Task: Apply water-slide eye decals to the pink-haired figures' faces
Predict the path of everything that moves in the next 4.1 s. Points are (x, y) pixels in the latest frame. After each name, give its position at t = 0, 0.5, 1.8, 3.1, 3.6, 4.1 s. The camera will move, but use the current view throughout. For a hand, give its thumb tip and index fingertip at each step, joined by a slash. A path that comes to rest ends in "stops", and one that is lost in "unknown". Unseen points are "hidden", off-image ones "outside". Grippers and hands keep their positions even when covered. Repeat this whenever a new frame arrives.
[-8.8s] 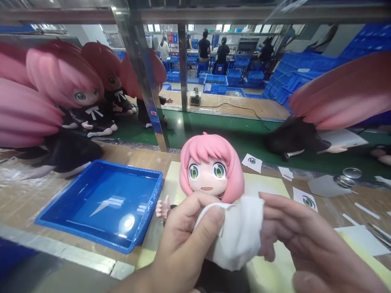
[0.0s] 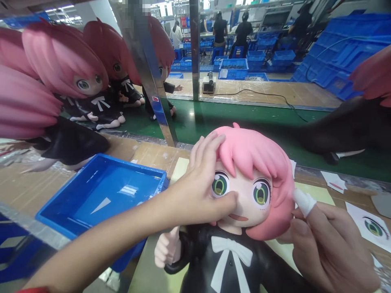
pink-haired figure in black dress: (232, 233) (232, 232) (241, 233) (237, 241) (315, 268) (319, 257)
white wiping cloth: (305, 203) (300, 206) (298, 227) (390, 276) hidden hidden
left hand: (235, 198)/(227, 136) (249, 182)/(233, 138) (260, 176)/(229, 137) (259, 149)/(258, 137) (226, 186)/(239, 164) (221, 196)/(241, 173)
right hand: (293, 216)/(303, 201) (290, 215)/(292, 195) (321, 236)/(284, 227) (325, 282)/(334, 253) unknown

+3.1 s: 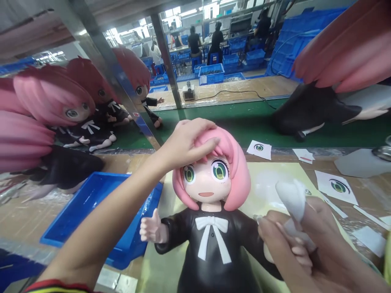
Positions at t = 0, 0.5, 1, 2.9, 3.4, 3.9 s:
pink-haired figure in black dress: (210, 213) (254, 213) (256, 203) (248, 195) (247, 190) (246, 191)
white wiping cloth: (293, 203) hidden hidden (242, 202) (234, 188) (247, 203)
left hand: (216, 139)/(218, 131) (194, 172)/(202, 154) (191, 180)/(202, 160) (193, 180)/(203, 161) (194, 183)/(204, 163) (195, 184)/(203, 162)

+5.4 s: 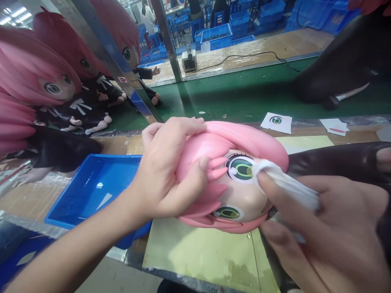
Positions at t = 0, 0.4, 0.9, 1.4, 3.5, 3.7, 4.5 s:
pink-haired figure in black dress: (278, 181) (276, 176) (284, 192) hidden hidden hidden hidden
white wiping cloth: (287, 186) (268, 190) (282, 226) hidden hidden hidden hidden
right hand: (266, 224)/(259, 183) (249, 201)/(244, 186) (265, 230)/(252, 223) unknown

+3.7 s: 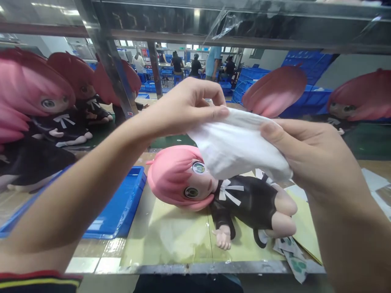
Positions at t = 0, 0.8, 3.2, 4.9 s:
white wiping cloth: (238, 146) (236, 113) (222, 250) hidden
left hand: (227, 113)/(220, 116) (232, 68)/(223, 76) (228, 270)/(217, 249) unknown
right hand: (260, 120)/(253, 132) (267, 70)/(249, 97) (215, 251)/(226, 267) unknown

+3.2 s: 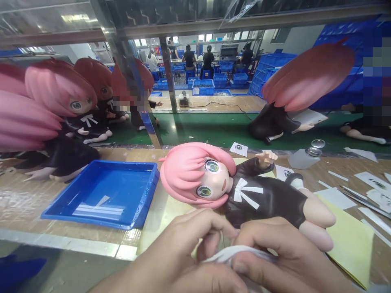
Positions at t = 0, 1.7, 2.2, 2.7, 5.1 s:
white wiping cloth: (238, 259) hidden hidden (229, 175) (242, 179)

